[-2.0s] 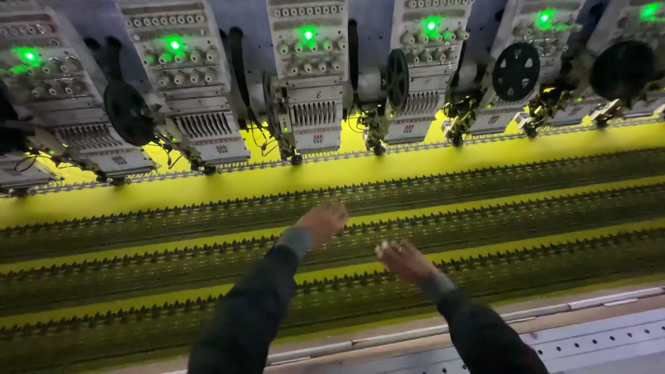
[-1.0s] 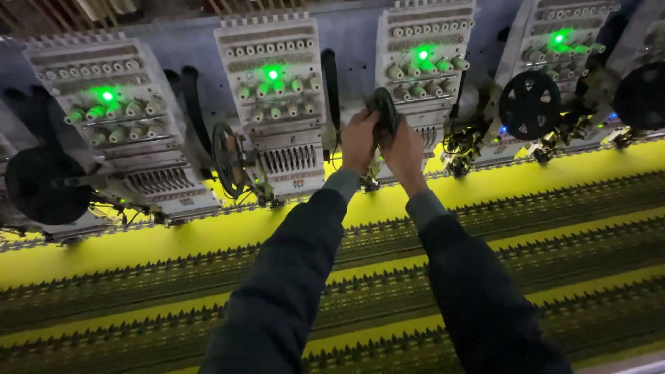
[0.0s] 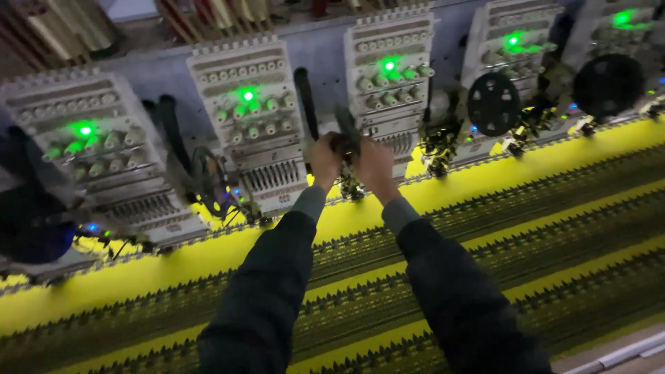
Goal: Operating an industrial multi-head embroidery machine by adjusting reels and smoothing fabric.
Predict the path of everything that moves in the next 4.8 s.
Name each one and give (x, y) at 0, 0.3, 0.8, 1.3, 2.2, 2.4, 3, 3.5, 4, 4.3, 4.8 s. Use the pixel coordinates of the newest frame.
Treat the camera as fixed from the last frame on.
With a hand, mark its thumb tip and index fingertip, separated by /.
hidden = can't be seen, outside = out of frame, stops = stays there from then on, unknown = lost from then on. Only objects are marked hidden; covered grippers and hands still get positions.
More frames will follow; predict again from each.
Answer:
dark green-grey spoked reel: (348, 131) (338, 140) (318, 167) (299, 200) (282, 213) (287, 212) (325, 161) (333, 143) (335, 135) (343, 131) (350, 135)
left hand: (345, 139)/(343, 138) (325, 140)/(325, 136) (314, 177)/(310, 168) (292, 215)/(290, 208) (283, 222)/(261, 217) (293, 218)/(277, 208) (320, 154)/(318, 150) (331, 134)/(319, 137) (333, 120)/(327, 117) (330, 121)/(317, 130) (347, 128)/(339, 119)
right hand: (349, 154)/(359, 151) (350, 166)/(346, 141) (351, 193)/(354, 165) (332, 224)/(330, 221) (343, 255)/(344, 253) (346, 264)/(344, 255) (352, 166)/(348, 151) (352, 137)/(348, 128) (345, 139)/(341, 131) (353, 140)/(342, 126) (369, 151)/(357, 130)

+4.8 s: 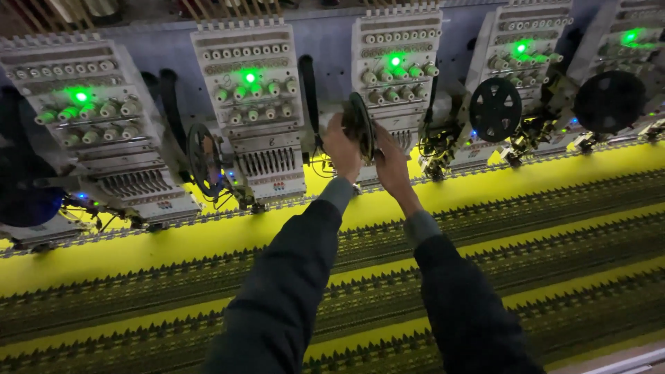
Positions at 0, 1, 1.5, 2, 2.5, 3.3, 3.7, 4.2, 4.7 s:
dark green-grey spoked reel: (361, 127) (363, 125) (366, 129) (373, 131) (369, 130) (370, 128) (369, 126) (374, 153) (374, 153)
left hand: (357, 120)/(350, 110) (378, 167)/(381, 162) (381, 185)/(386, 182) (368, 184)/(369, 185) (366, 186)/(366, 185) (354, 176)/(357, 178) (351, 227)/(357, 222) (360, 320)/(366, 299) (376, 353)/(374, 319)
right hand: (377, 146)/(367, 123) (374, 116)/(371, 101) (376, 114)/(372, 100) (369, 103)/(362, 90) (391, 88)/(388, 79) (367, 100)/(359, 94) (366, 97)/(359, 93) (402, 139)/(407, 130) (370, 324)/(369, 305)

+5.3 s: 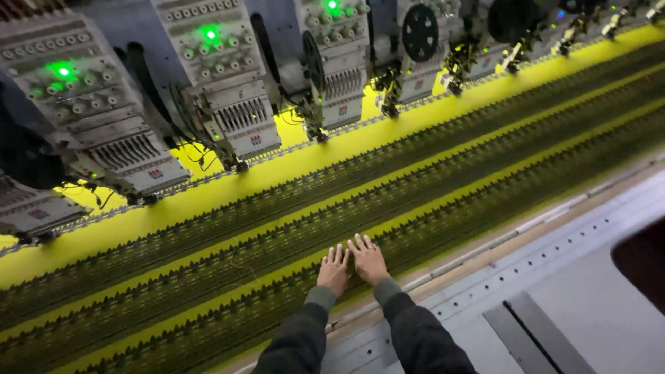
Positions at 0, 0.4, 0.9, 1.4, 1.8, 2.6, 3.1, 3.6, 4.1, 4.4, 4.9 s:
left hand: (350, 275)/(348, 250) (349, 286)/(351, 262) (358, 305)/(359, 276) (380, 300)/(376, 269) (398, 303)/(398, 274) (432, 322)/(432, 294) (430, 318)/(424, 291) (406, 291)/(394, 268) (384, 280)/(373, 259) (371, 255)/(362, 235) (348, 223)/(338, 205)
right hand: (359, 258)/(349, 242) (361, 277)/(355, 256) (356, 302)/(347, 272) (381, 308)/(375, 272) (411, 303)/(409, 268) (434, 327)/(431, 297) (432, 322)/(425, 296) (408, 296)/(397, 275) (386, 276)/(372, 260) (378, 250)/(366, 232) (355, 222)/(343, 204)

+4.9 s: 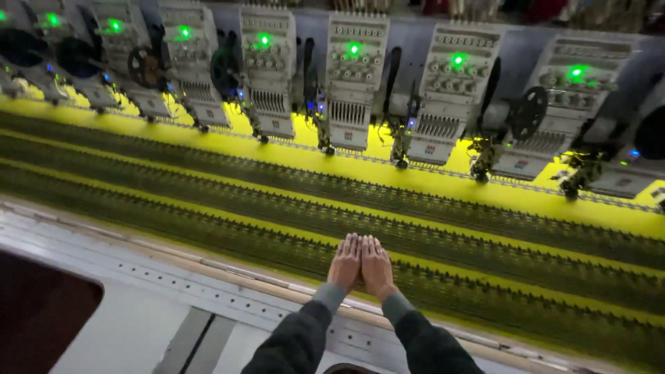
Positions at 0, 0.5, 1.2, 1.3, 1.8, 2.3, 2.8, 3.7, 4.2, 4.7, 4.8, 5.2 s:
black reel with cut-out holes: (310, 88) (310, 88) outside outside outside outside outside outside outside outside outside outside
left hand: (360, 257)/(362, 236) (305, 167)/(304, 158) (285, 72)/(293, 72) (289, 82)/(295, 81) (287, 89)/(289, 76) (290, 81)/(289, 80) (282, 75)/(278, 81) (273, 139)/(270, 137) (264, 132)/(263, 131) (264, 134)/(265, 135) (266, 135)/(266, 137) (263, 143)/(260, 143)
right hand: (364, 258)/(363, 237) (324, 195)/(322, 167) (299, 112)/(304, 101) (291, 98)/(299, 92) (284, 95)/(293, 70) (295, 95)/(302, 79) (275, 109)/(271, 90) (291, 129)/(287, 119) (287, 155)/(283, 152) (281, 151)/(278, 154) (285, 161)/(283, 162) (285, 173)/(284, 172)

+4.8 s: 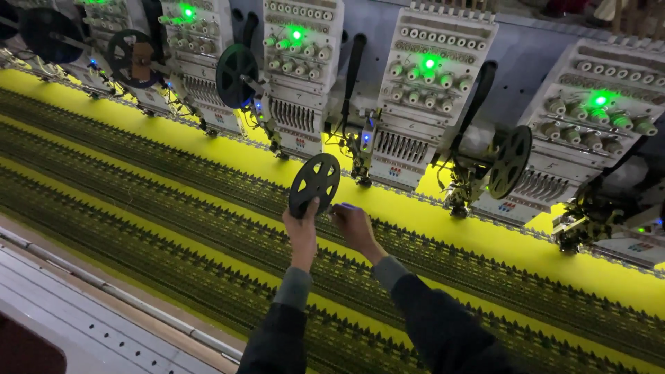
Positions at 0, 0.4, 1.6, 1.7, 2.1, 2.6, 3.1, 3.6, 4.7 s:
black reel with cut-out holes: (315, 186) (307, 190) (324, 172) (323, 162) (328, 155) (330, 142) (333, 120) (335, 115) (341, 109)
left hand: (317, 196)/(316, 195) (309, 199)/(305, 196) (321, 166)/(309, 150) (323, 155)/(311, 137) (327, 148)/(325, 121) (330, 117)/(321, 105) (326, 95)/(315, 88) (327, 93)/(316, 87) (332, 93)/(329, 100)
right hand: (332, 213)/(330, 214) (329, 224)/(328, 222) (348, 211)/(350, 212) (349, 202)/(352, 205) (347, 198)/(348, 200) (362, 136)/(360, 119) (349, 113)/(348, 111) (340, 112)/(333, 106) (350, 102)/(351, 106)

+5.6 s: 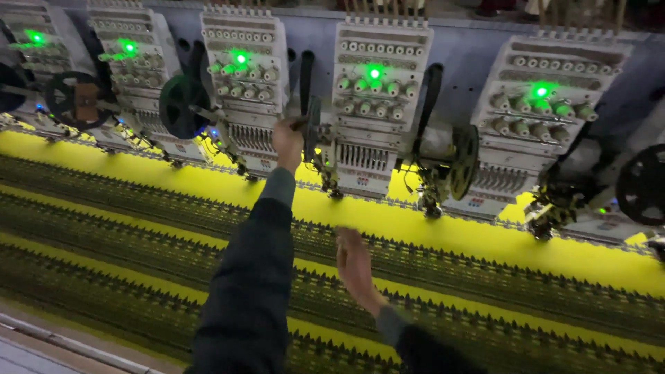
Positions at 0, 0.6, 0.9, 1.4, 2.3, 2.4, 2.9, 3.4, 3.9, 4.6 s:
dark grey reel with cut-out holes: (464, 162) (464, 162) (464, 162) (466, 166) (466, 156) (465, 156) (467, 157) (423, 199) (429, 249) (442, 281)
left hand: (301, 125)/(307, 123) (304, 152)/(295, 143) (415, 186)/(413, 182) (434, 159)/(445, 141) (437, 153)/(447, 137) (433, 154)/(447, 139) (441, 163)/(434, 154) (401, 201)/(400, 193) (413, 253)/(398, 245) (425, 278)/(404, 264)
right hand: (341, 246)/(337, 225) (425, 264)/(420, 249) (446, 255)/(439, 239) (463, 315)/(465, 300) (442, 172)/(455, 168) (452, 173)/(470, 154) (461, 174)/(466, 171) (417, 242)/(417, 217) (439, 261)/(451, 234) (432, 275)/(441, 239)

